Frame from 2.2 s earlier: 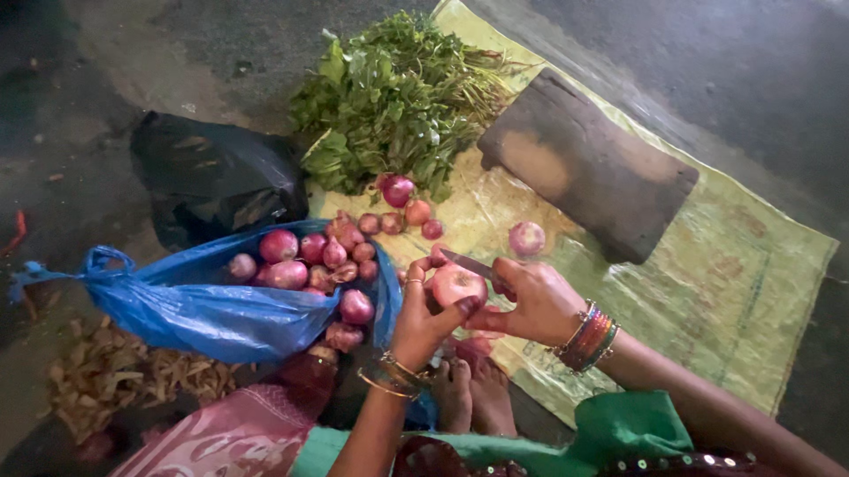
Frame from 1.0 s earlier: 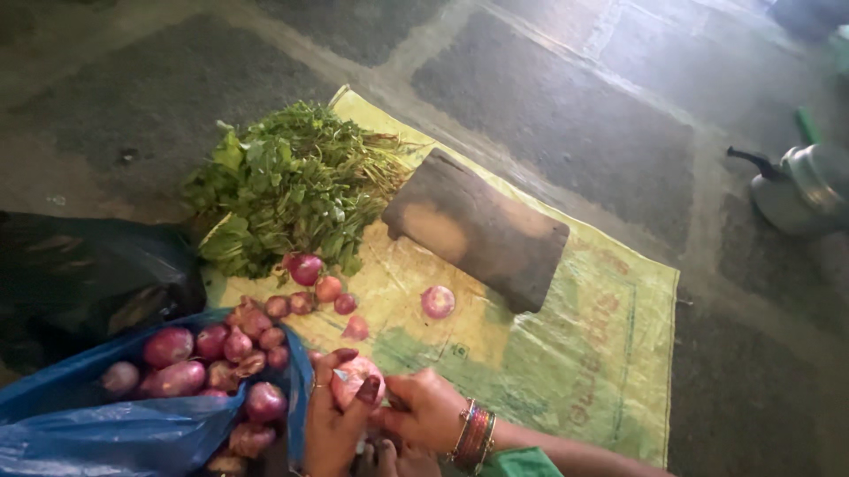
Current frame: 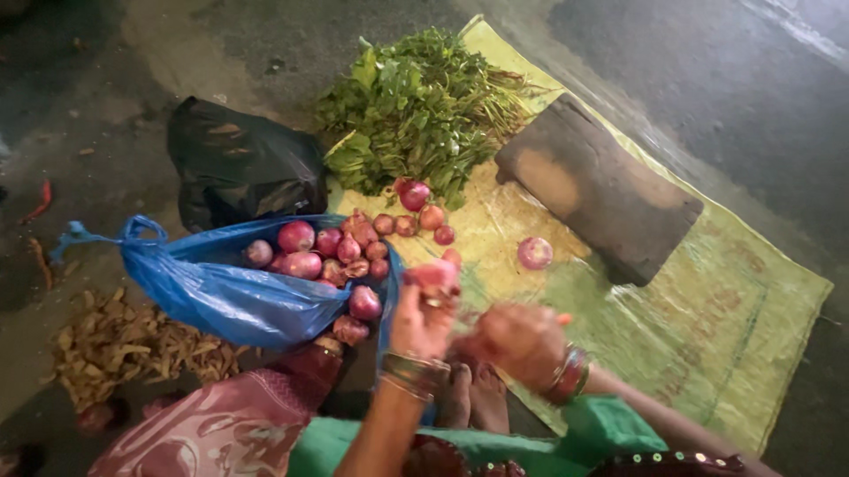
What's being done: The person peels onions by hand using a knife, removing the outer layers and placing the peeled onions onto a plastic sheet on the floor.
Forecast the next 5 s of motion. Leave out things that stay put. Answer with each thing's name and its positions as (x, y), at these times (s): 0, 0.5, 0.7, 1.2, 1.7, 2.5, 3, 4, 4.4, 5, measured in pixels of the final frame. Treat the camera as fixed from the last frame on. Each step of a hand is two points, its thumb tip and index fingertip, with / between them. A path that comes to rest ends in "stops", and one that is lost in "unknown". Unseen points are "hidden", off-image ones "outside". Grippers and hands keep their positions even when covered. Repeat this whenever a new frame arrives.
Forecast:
small knife with orange handle: (511, 329) (497, 280) (492, 289) (488, 304) (494, 352) (463, 346) (489, 273) (478, 287) (475, 285) (461, 354)
pale pink onion: (434, 280) (473, 289) (471, 296) (472, 308) (444, 278) (463, 278) (468, 285) (459, 282) (457, 286) (445, 275)
left hand: (413, 274)/(425, 272) (445, 295)/(457, 261) (442, 291)/(458, 273) (444, 286)/(481, 289) (415, 283)/(427, 264) (440, 286)/(447, 261) (458, 309)/(455, 259) (462, 303)/(448, 256) (459, 306)/(446, 258) (431, 288)/(427, 253)
right hand: (464, 340)/(493, 333) (481, 317)/(508, 305) (481, 319)/(506, 315) (482, 321)/(500, 327) (461, 384)/(473, 356) (458, 356)/(486, 344) (484, 294)/(479, 293) (477, 307)/(498, 315) (467, 308)/(481, 314) (454, 368)/(459, 336)

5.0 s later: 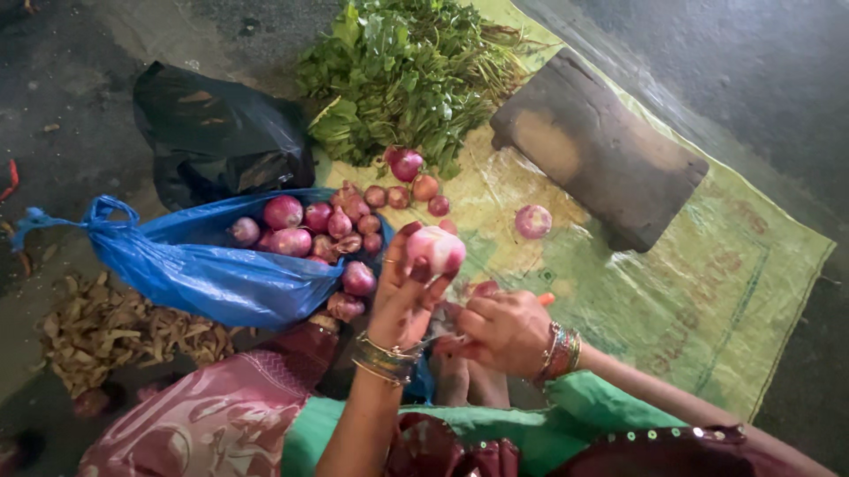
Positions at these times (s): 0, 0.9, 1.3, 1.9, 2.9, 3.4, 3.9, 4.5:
small knife with orange handle: (454, 331) (470, 297) (465, 282) (468, 277) (449, 325) (480, 267) (462, 292) (470, 262)
pale pink onion: (435, 250) (457, 272) (450, 264) (458, 260) (443, 265) (449, 265) stops
left hand: (420, 265)/(415, 228) (437, 279)/(441, 242) (417, 260)/(440, 242) (429, 262)/(445, 240) (409, 258)/(430, 238) (439, 293)/(434, 233) (445, 283)/(439, 235) (446, 279)/(438, 241)
right hand: (448, 346)/(451, 313) (460, 312)/(494, 296) (454, 303)/(493, 285) (463, 294)/(498, 282) (451, 356)/(471, 327) (459, 305)/(486, 293) (464, 312)/(485, 309) (463, 290)/(481, 291)

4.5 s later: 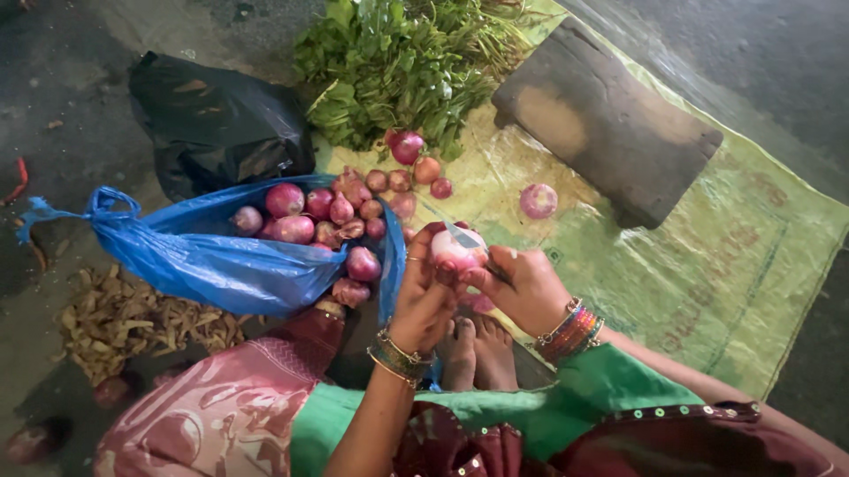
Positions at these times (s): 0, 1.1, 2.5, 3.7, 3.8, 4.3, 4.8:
small knife with orange handle: (475, 246) (471, 262) (481, 243) (484, 251) (482, 250) (472, 246) (485, 266)
left hand: (450, 265)/(442, 226) (420, 249)/(431, 228) (456, 259)/(453, 232) (469, 266)/(451, 230) (477, 276)/(456, 239) (485, 270)/(461, 236) (494, 263)/(451, 230)
right hand: (468, 275)/(487, 276) (466, 297)/(499, 278) (479, 270)/(493, 275) (465, 303)/(509, 277) (468, 302)/(505, 273) (476, 300)/(496, 273) (479, 296)/(473, 288)

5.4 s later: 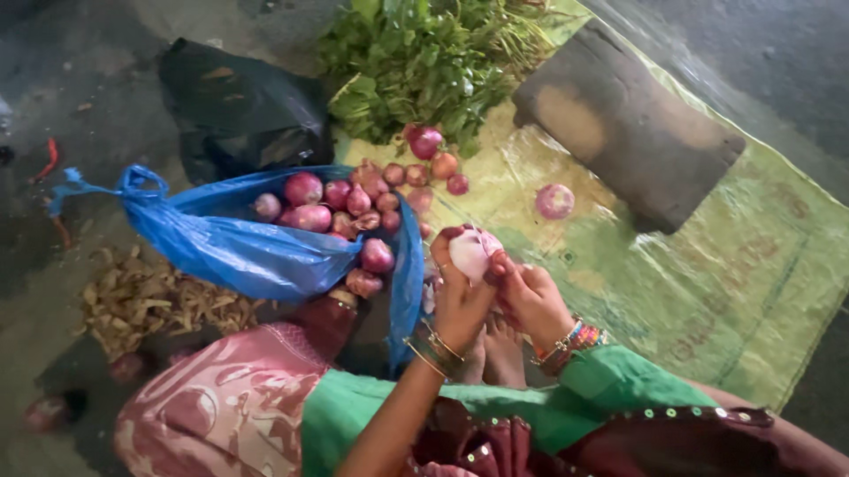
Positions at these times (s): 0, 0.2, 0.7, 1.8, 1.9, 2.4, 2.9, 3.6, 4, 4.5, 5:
small knife with orange handle: (487, 249) (487, 268) (488, 322) (615, 236) (622, 241) (557, 208) (473, 238) (480, 249) (470, 252) (495, 234) (493, 228)
pale pink onion: (474, 253) (478, 252) (433, 252) (593, 254) stops
purple-red onion: (377, 256) (377, 256) (377, 256) (377, 256) (377, 256) (407, 272) (441, 251) (473, 268) (476, 257) (492, 258) (479, 246)
left hand: (499, 267)/(457, 232) (470, 254)/(466, 228) (405, 254)/(441, 244) (403, 276)/(413, 260) (392, 271)/(399, 258) (414, 293)/(396, 253) (440, 264)/(421, 219) (485, 264)/(458, 237) (482, 249)/(444, 230) (502, 278)/(479, 224) (469, 254)/(458, 214)
right hand: (506, 261)/(490, 284) (505, 251)/(504, 290) (462, 341)/(480, 315) (568, 263)/(610, 230) (593, 254)/(622, 250) (572, 222)/(558, 222) (463, 293)/(495, 260) (482, 298)/(508, 272) (488, 289)/(502, 274) (503, 249)/(501, 270) (502, 246)/(494, 251)

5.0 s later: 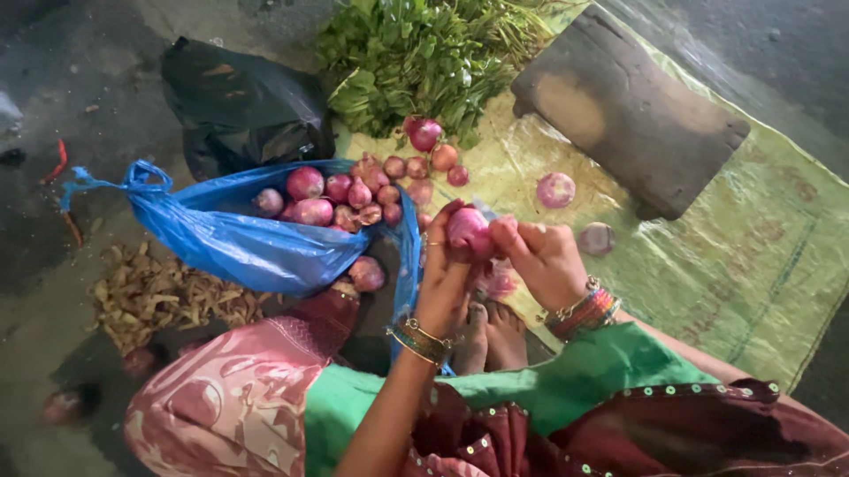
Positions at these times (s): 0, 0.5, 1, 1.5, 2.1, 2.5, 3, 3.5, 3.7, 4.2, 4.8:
small knife with orange handle: (491, 217) (467, 296) (491, 231) (486, 234) (483, 316) (490, 234) (468, 313) (485, 244) (488, 233) (471, 294) (490, 236)
purple-red onion: (470, 233) (455, 232) (465, 238) (463, 243) (452, 237) (466, 249) (463, 246) (466, 240) (465, 245) (463, 243) (469, 254)
left hand: (465, 244)/(456, 205) (429, 238)/(433, 204) (464, 263)/(450, 211) (459, 262)/(453, 213) (426, 245)/(442, 216) (440, 253)/(458, 223) (432, 246)/(457, 227) (442, 264)/(438, 211) (447, 261)/(446, 212) (440, 254)/(446, 219) (439, 251)/(465, 227)
right hand: (499, 235)/(492, 241) (467, 323)/(492, 294) (489, 254)/(510, 260) (486, 256)/(506, 264) (466, 342)/(481, 324) (486, 268)/(515, 258) (482, 316)/(481, 289) (476, 275)/(492, 272) (482, 262)/(504, 266) (472, 314)/(487, 296) (482, 271)/(513, 266)

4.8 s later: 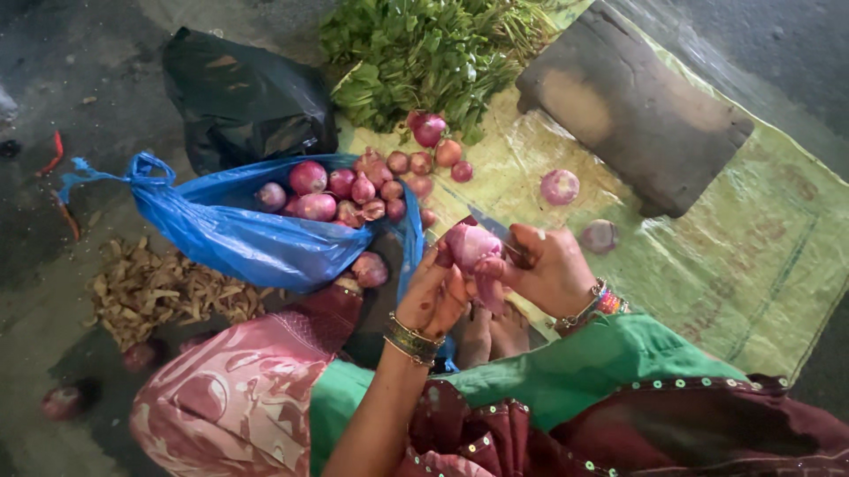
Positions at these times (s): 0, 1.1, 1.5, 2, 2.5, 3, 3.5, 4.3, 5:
small knife with orange handle: (495, 229) (467, 307) (495, 224) (498, 223) (497, 224) (493, 306) (500, 221) (474, 270) (494, 229)
purple-red onion: (474, 248) (460, 237) (477, 237) (478, 240) (477, 238) (471, 232) (473, 234) (462, 237) (470, 246)
left hand: (443, 245)/(470, 221) (439, 244)/(441, 211) (465, 251)/(457, 209) (461, 249)/(459, 206) (461, 249)/(457, 208) (445, 241)/(447, 208) (467, 255)/(451, 202) (444, 250)/(438, 209) (477, 259)/(459, 212)
right hand: (487, 265)/(518, 260) (471, 333)/(492, 301) (487, 259)/(519, 262) (490, 251)/(525, 248) (496, 254)/(522, 245) (464, 330)/(480, 312) (493, 255)/(523, 250) (469, 296)/(502, 285) (491, 252)/(517, 260)

